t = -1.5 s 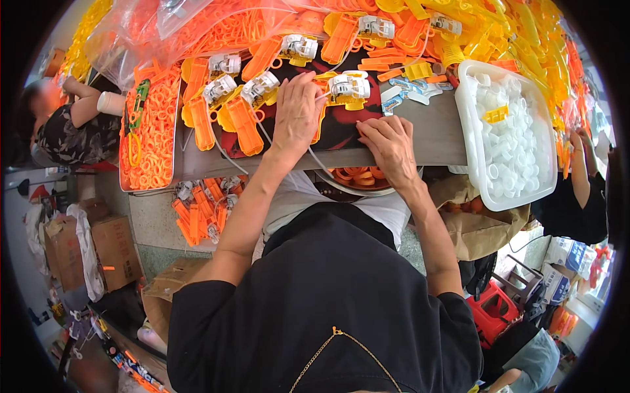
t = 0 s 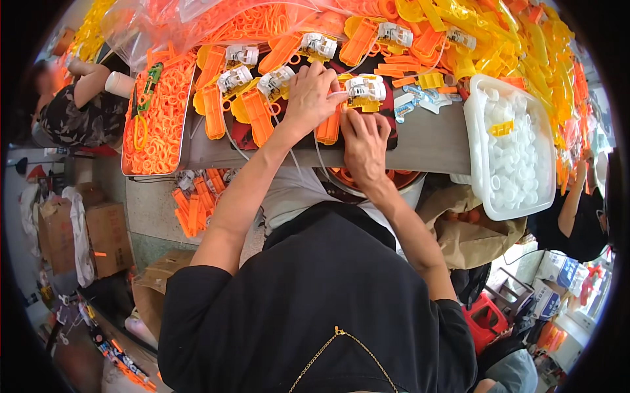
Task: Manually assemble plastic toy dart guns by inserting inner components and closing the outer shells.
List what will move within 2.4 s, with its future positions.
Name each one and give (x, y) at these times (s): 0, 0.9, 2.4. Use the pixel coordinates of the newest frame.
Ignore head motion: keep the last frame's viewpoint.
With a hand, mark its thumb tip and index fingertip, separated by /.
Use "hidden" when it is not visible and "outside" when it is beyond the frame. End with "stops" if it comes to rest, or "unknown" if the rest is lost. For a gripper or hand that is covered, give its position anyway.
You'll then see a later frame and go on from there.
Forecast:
yellow and orange toy gun assembly with white mechanism: (354, 96) (340, 93) (425, 92)
left hand: (344, 95)/(331, 89) (350, 118)/(353, 108) (380, 120)/(386, 105)
right hand: (349, 131)/(341, 113) (360, 104)/(360, 83) (437, 56)/(448, 49)

